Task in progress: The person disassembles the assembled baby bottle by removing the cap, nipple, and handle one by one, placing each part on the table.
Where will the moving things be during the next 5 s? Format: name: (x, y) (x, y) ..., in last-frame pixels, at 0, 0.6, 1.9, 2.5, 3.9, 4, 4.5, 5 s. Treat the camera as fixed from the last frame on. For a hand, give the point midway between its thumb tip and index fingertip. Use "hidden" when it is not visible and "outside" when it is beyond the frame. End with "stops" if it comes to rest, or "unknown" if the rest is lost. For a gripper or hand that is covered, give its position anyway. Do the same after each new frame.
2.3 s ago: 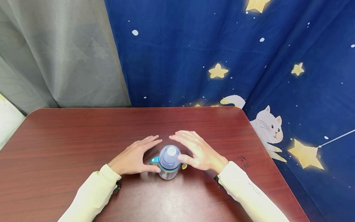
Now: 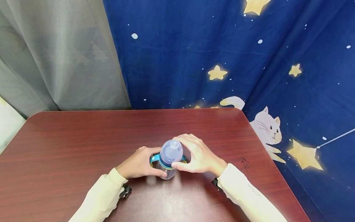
clear dome bottle cap: (172, 151) (181, 140) (182, 141) (181, 146) (182, 152) (182, 152) hidden hidden
blue nipple ring with straw: (169, 158) (171, 155) (161, 145) (161, 142) (163, 139) stops
teal and yellow handle ring: (168, 161) (169, 161) (161, 151) (161, 149) (162, 147) stops
clear baby bottle body: (168, 171) (167, 170) (161, 161) (161, 159) (161, 157) stops
left hand: (166, 166) (166, 165) (159, 157) (158, 154) (159, 152) stops
right hand: (168, 155) (176, 144) (179, 144) (176, 150) (172, 135) (167, 139) (159, 141) (159, 140)

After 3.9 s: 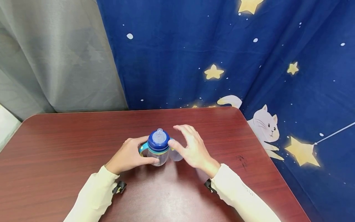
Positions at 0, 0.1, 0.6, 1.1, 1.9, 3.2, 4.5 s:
clear baby bottle body: (158, 156) (158, 156) (158, 155) (159, 155) (160, 163) (156, 152) (160, 163)
left hand: (156, 151) (156, 151) (157, 148) (158, 150) (156, 158) (156, 149) (159, 158)
right hand: (168, 134) (163, 139) (154, 140) (154, 139) (153, 146) (156, 141) (155, 147)

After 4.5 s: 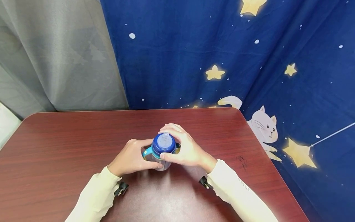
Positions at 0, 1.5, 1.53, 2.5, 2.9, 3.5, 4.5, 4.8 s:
blue nipple ring with straw: (164, 142) (163, 135) (163, 135) (170, 124) (175, 120) (175, 114) (172, 125) (169, 133)
teal and yellow handle ring: (160, 150) (157, 143) (157, 143) (159, 142) (160, 142) (157, 137) (151, 133) (150, 132)
clear baby bottle body: (161, 161) (157, 151) (157, 151) (158, 150) (158, 150) (155, 145) (151, 141) (150, 140)
left hand: (159, 156) (157, 147) (157, 148) (156, 147) (156, 147) (153, 141) (148, 138) (147, 137)
right hand: (156, 145) (157, 137) (157, 137) (164, 125) (169, 121) (170, 113) (166, 125) (163, 134)

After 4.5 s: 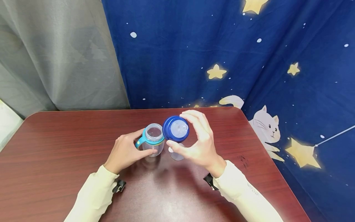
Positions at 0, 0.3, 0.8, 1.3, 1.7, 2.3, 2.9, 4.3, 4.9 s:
blue nipple ring with straw: (176, 129) (172, 136) (171, 138) (171, 137) (170, 136) (168, 141) (164, 144) stops
teal and yellow handle ring: (153, 136) (152, 135) (149, 133) (147, 132) (145, 132) (146, 132) (146, 132) (151, 134) (152, 135)
clear baby bottle body: (153, 144) (152, 143) (149, 141) (147, 139) (146, 139) (147, 139) (146, 139) (150, 141) (151, 142)
left hand: (150, 141) (149, 140) (146, 138) (145, 137) (143, 136) (143, 137) (143, 136) (147, 139) (148, 139)
right hand: (170, 129) (166, 137) (165, 141) (165, 139) (164, 137) (163, 142) (159, 145) (155, 130) (150, 136)

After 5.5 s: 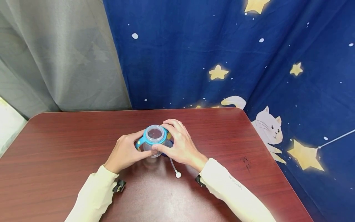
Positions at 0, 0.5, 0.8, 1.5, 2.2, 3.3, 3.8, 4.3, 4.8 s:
teal and yellow handle ring: (155, 136) (156, 132) (158, 133) (158, 143) (152, 160) (151, 174) stops
clear baby bottle body: (154, 144) (154, 143) (153, 142) (150, 135) (148, 135) stops
left hand: (151, 141) (151, 143) (150, 142) (145, 137) (145, 135) (145, 134) (145, 135) (145, 137) (144, 138)
right hand: (152, 138) (154, 136) (156, 136) (156, 146) (150, 163) (149, 176) (150, 176) (155, 147) (153, 129)

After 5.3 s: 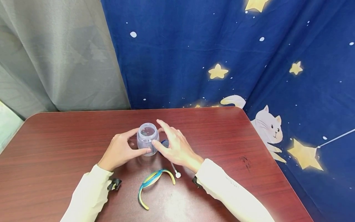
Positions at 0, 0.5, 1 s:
right hand: (151, 132) (149, 138) (149, 140)

